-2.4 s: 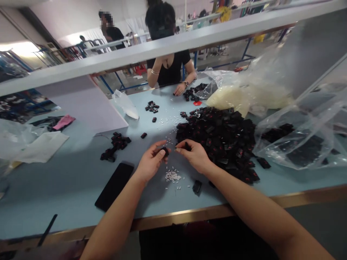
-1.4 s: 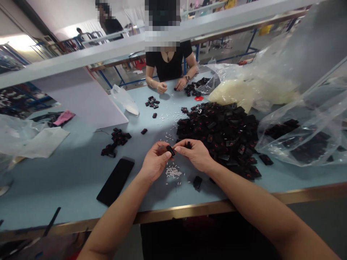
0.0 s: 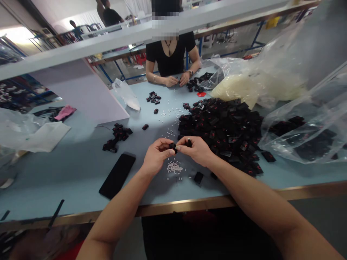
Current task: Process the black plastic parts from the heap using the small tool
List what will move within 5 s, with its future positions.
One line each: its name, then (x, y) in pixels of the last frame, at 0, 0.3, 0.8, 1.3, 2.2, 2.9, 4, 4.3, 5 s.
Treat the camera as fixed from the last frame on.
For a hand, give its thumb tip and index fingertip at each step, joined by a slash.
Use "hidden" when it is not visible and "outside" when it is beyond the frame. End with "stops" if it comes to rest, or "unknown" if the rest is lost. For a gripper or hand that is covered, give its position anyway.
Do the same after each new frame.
small black hand tool: (189, 143) (186, 146) (187, 143) (188, 141) (185, 142) (188, 137) (186, 137) (191, 135) (192, 139)
black plastic part: (172, 147) (165, 141) (164, 140) (169, 144) (172, 146) (169, 145) (163, 146) (164, 145) (171, 148)
left hand: (175, 151)/(171, 143) (168, 142)/(164, 137) (167, 141)/(163, 137) (171, 146)/(167, 140) (175, 152)/(170, 143) (171, 145)/(167, 140) (166, 147)/(163, 144) (167, 146)/(164, 143) (176, 149)/(174, 145)
right hand: (176, 147)/(177, 148) (176, 150)/(175, 151) (176, 158)/(175, 158) (177, 142)/(178, 145) (173, 148)/(178, 150) (179, 137)/(182, 144) (178, 136)/(180, 144) (185, 130)/(180, 140) (181, 141)/(181, 142)

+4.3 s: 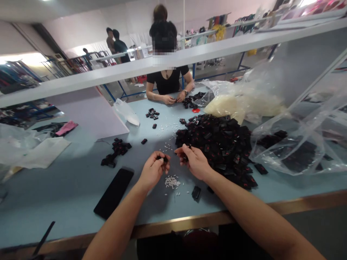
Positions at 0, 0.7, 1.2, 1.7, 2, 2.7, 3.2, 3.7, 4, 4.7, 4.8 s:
small black hand tool: (188, 149) (189, 153) (188, 154) (188, 154) (189, 155) (189, 155) (189, 150) (188, 151) (186, 153) (183, 156) (182, 157)
black plastic part: (163, 159) (170, 161) (169, 162) (170, 162) (170, 163) (171, 164) (168, 160) hidden hidden hidden hidden
left hand: (166, 160)/(163, 157) (174, 163)/(172, 159) (174, 164)/(173, 160) (174, 165)/(173, 161) (175, 165)/(173, 161) (175, 166)/(174, 162) (173, 162)/(169, 157) (171, 159)/(169, 155) (163, 152)/(165, 153) (152, 153)/(151, 147) (151, 153)/(148, 145)
right hand: (182, 144)/(178, 154) (179, 155)/(179, 156) (178, 157)/(178, 159) (178, 156)/(178, 159) (178, 156)/(178, 159) (178, 157)/(178, 160) (181, 149)/(177, 152) (180, 148)/(180, 152) (176, 152)/(175, 152) (175, 157)/(174, 156) (174, 158)/(173, 157)

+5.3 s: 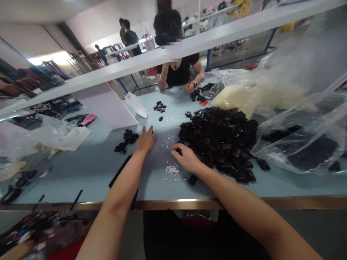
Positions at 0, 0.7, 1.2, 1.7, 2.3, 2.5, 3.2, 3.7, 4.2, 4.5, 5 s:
small black hand tool: (178, 150) hidden hidden hidden hidden hidden (184, 147) stops
black plastic part: (152, 132) (159, 145) (159, 146) (159, 145) (160, 145) (161, 145) (163, 145) (164, 150) (167, 149) stops
left hand: (153, 136)/(151, 127) (161, 143)/(164, 141) (164, 144)/(165, 142) (163, 146)/(165, 141) (160, 142)/(164, 143) (162, 145)/(164, 143) (167, 150)/(165, 142) (171, 154)/(172, 147) (172, 155)/(174, 145) stops
right hand: (173, 152)/(171, 150) (176, 154)/(174, 156) (180, 164)/(179, 166) (180, 164)/(179, 163) (178, 163)/(177, 161) (178, 161)/(176, 159) (175, 149)/(174, 150) (173, 147)/(176, 149) (172, 147)/(176, 150) stops

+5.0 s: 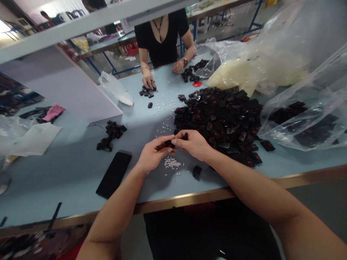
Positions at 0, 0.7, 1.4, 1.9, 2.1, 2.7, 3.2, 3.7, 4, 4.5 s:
right hand: (171, 141)/(176, 143) (171, 139)/(176, 142) (172, 139)/(176, 141) (172, 141)/(176, 142) (172, 142)/(177, 142) (173, 143)/(177, 144) (171, 147)/(175, 145) (172, 148)/(175, 145) (172, 149)/(176, 146) (173, 142)/(175, 145)

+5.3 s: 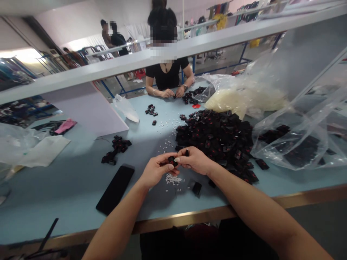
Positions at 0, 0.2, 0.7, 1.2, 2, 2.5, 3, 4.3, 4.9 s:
black plastic part: (172, 161) (172, 161) (172, 162) (171, 161) (168, 157) (168, 156) (170, 157) (172, 159) (173, 160)
left hand: (175, 166)/(177, 156) (175, 166)/(177, 156) (175, 167)/(178, 156) (173, 164)/(175, 154) (170, 160)/(170, 155) (170, 158)/(169, 154) (172, 160)/(171, 155) (173, 162)/(172, 156) (175, 164)/(174, 158)
right hand: (175, 160)/(178, 162) (174, 160)/(178, 163) (174, 161)/(179, 163) (173, 160)/(177, 161) (182, 142)/(177, 153) (187, 141)/(180, 148) (178, 150)/(178, 153) (178, 149)/(179, 154) (177, 151)/(178, 157)

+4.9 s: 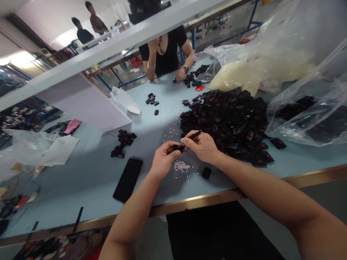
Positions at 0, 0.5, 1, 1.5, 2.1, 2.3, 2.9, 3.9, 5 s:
small black hand tool: (193, 136) (194, 134) (203, 125) (191, 137) (181, 155) hidden hidden (187, 151) (191, 142)
black plastic part: hidden hidden hidden hidden hidden hidden (163, 136) (167, 142) (177, 148)
left hand: (181, 152)/(180, 146) (175, 146)/(173, 141) (177, 144)/(173, 141) (170, 141)/(171, 141) (142, 140)/(139, 133) (133, 138)/(133, 132) (162, 138)/(159, 134) (168, 143)/(167, 136) (179, 153)/(175, 143)
right hand: (182, 139)/(184, 144) (185, 134)/(182, 138) (190, 126)/(190, 129) (181, 137)/(181, 138) (179, 152)/(176, 151) (179, 151)/(176, 149) (181, 152)/(181, 154) (181, 155)/(180, 157) (178, 148)/(181, 148)

